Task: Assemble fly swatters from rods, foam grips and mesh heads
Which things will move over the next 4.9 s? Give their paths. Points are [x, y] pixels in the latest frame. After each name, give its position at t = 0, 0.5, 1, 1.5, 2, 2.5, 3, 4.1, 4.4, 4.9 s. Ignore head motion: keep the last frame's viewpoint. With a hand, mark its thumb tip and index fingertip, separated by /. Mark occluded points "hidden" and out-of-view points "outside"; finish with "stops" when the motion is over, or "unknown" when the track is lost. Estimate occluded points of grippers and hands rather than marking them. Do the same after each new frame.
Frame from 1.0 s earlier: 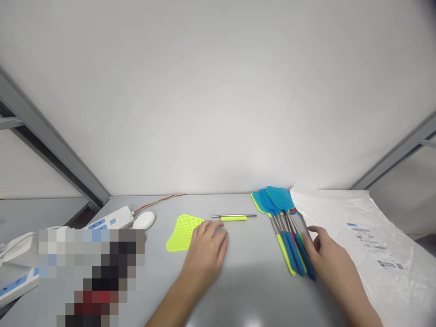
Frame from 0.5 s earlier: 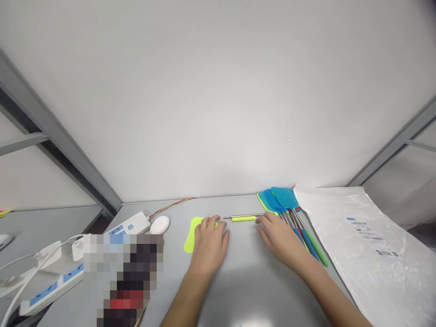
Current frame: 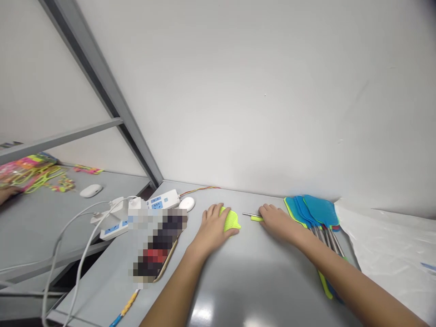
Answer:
telescopic metal rod: [255, 215] [255, 211] [257, 213] [277, 226] [271, 206] [270, 205] [257, 205] [265, 220] stops
neon yellow foam grip: [258, 219] [256, 216] [256, 225] [258, 226] [253, 230] [252, 230] [249, 227] [254, 233] stops
left hand: [237, 231]/[233, 211] [241, 226]/[239, 214] [249, 226]/[257, 223] [256, 225]/[259, 238] [259, 231]/[255, 241] [259, 230]/[253, 241] [256, 226]/[253, 237] [260, 232]/[254, 245] [260, 232]/[256, 246] [262, 234]/[260, 245]
right hand: [265, 220]/[263, 220] [257, 222]/[257, 222] [248, 224]/[251, 223] [278, 205]/[268, 212] [287, 185]/[274, 194] [282, 183]/[271, 197] [257, 192]/[257, 209] [275, 207]/[268, 211] [273, 208]/[265, 214] [269, 210]/[262, 216]

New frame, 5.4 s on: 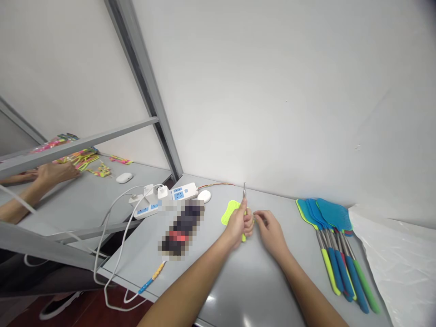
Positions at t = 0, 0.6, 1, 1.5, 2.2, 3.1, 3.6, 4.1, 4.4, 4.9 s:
neon yellow mesh swatter head: [230, 213] [257, 216] [286, 199] [298, 202] [296, 202] [295, 199] [283, 182] [231, 164] [221, 173] [239, 177]
telescopic metal rod: [245, 194] [238, 193] [264, 214] [273, 224] [271, 225] [271, 226] [270, 220] [250, 198] [244, 204] [254, 211]
neon yellow foam grip: [244, 227] [238, 223] [250, 242] [254, 247] [250, 248] [249, 250] [260, 250] [261, 219] [256, 223] [261, 228]
left hand: [244, 199]/[244, 219] [240, 197]/[245, 204] [262, 218]/[265, 227] [271, 224]/[277, 238] [270, 225]/[275, 239] [268, 226]/[272, 240] [270, 217]/[274, 233] [251, 199]/[262, 201] [243, 195]/[248, 208] [255, 203]/[264, 210]
right hand: [257, 215]/[253, 216] [259, 226]/[264, 216] [286, 208]/[283, 209] [291, 208]/[290, 215] [286, 211]/[291, 225] [289, 208]/[285, 219] [279, 214]/[265, 211] [261, 226]/[260, 233] [256, 229]/[255, 235] [257, 228]/[255, 233]

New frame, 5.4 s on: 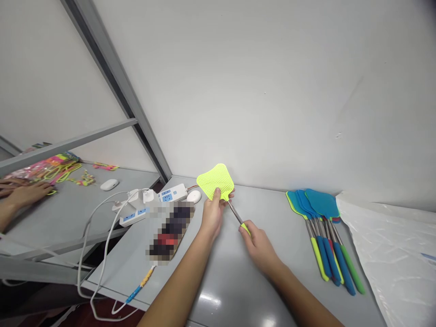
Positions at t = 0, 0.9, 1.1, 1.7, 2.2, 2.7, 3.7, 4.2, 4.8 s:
neon yellow foam grip: [245, 230] [249, 226] [246, 226] [241, 224] [242, 223] [244, 223] [247, 227] [246, 223] [243, 221]
left hand: [220, 188]/[227, 186] [225, 192]/[233, 192] [226, 193]/[235, 194] [219, 191]/[227, 194] [223, 193]/[229, 199] [233, 198]/[240, 204] [237, 201]/[242, 209] [236, 201]/[243, 207] [228, 197]/[235, 200]

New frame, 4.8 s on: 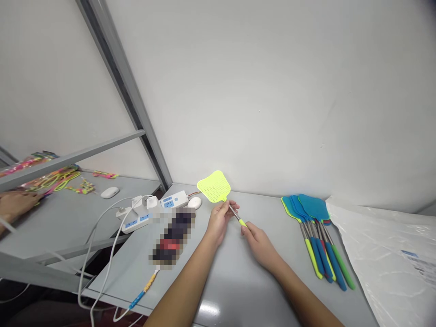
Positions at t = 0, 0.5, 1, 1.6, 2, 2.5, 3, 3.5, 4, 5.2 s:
neon yellow mesh swatter head: [215, 186] [206, 185] [215, 179] [185, 171] [198, 173] [191, 175] [183, 175] [169, 166] [158, 164] [153, 166]
telescopic metal rod: [233, 211] [239, 219] [248, 218] [236, 219] [251, 219] [249, 219] [252, 219] [243, 213] [246, 215] [250, 214]
neon yellow foam grip: [243, 224] [263, 244] [278, 251] [283, 264] [299, 268] [327, 275] [328, 262] [338, 268] [369, 277] [396, 274]
left hand: [229, 201]/[235, 204] [223, 198]/[228, 202] [242, 208]/[249, 212] [214, 194]/[217, 197] [237, 205]/[242, 207] [228, 200]/[234, 204] [246, 211]/[254, 216] [224, 199]/[229, 203] [210, 193]/[214, 195] [233, 203]/[241, 207]
right hand: [244, 227]/[245, 237] [261, 245]/[267, 258] [273, 249]/[278, 262] [281, 267]/[289, 281] [281, 247]/[281, 253] [265, 233]/[265, 238] [276, 234]/[275, 241] [281, 238]/[280, 244] [304, 250]/[300, 251] [313, 246]/[309, 245]

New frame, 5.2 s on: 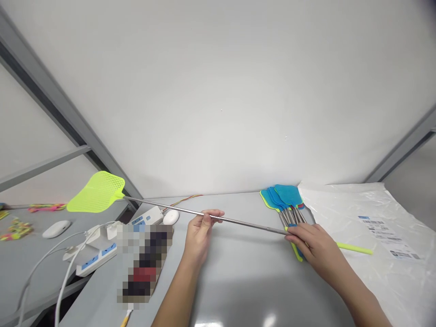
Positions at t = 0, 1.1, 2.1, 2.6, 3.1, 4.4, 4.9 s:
neon yellow mesh swatter head: [97, 193] [113, 146] [141, 183] [143, 182] [158, 187] [125, 170] [118, 166]
telescopic metal rod: [228, 220] [200, 192] [235, 211] [227, 208] [222, 204] [214, 207] [198, 199]
neon yellow foam grip: [355, 248] [356, 242] [346, 236] [343, 235] [333, 234] [316, 240] [306, 237]
left hand: [208, 214]/[218, 215] [238, 204]/[244, 205] [205, 199]/[214, 200] [210, 200]/[217, 201] [207, 198]/[214, 198] [258, 219]/[258, 219] [245, 212]/[244, 213]
right hand: [290, 237]/[287, 236] [298, 228]/[294, 228] [337, 238]/[335, 232] [331, 235]/[328, 228] [327, 235]/[324, 227] [309, 242]/[306, 235] [310, 241]/[302, 235]

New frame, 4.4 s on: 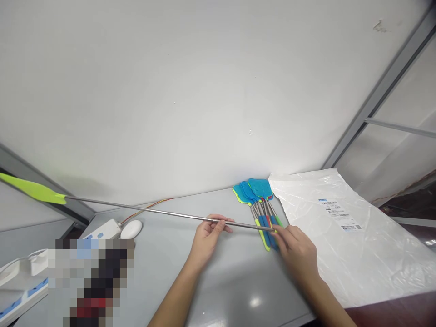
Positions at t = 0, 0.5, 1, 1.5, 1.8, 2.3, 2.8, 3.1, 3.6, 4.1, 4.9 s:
neon yellow mesh swatter head: [31, 188] [14, 184] [38, 194] [34, 169] [46, 170] [38, 175] [50, 178] [55, 185] [79, 188] [113, 181] [120, 201]
telescopic metal rod: [177, 214] [156, 209] [166, 215] [161, 205] [166, 206] [170, 210] [172, 211] [174, 213] [186, 213] [200, 216] [200, 225]
neon yellow foam grip: [281, 231] [272, 230] [267, 232] [257, 234] [260, 235] [264, 235] [258, 236] [260, 236] [267, 233] [259, 240] [258, 241]
left hand: [224, 221]/[226, 221] [210, 216]/[211, 217] [221, 222]/[224, 222] [197, 212]/[207, 212] [198, 212]/[207, 214] [213, 217]/[220, 220] [173, 208]/[185, 208] [168, 207]/[178, 210] [191, 211]/[200, 214] [230, 225]/[239, 224] [157, 210]/[168, 210]
right hand: [275, 234]/[273, 227] [276, 233]/[269, 228] [269, 235]/[265, 231] [258, 236]/[255, 234] [261, 238]/[257, 234] [263, 238]/[260, 235] [258, 241]/[256, 237] [260, 240]/[258, 236] [266, 235]/[265, 232] [257, 244]/[256, 241] [256, 244]/[256, 241]

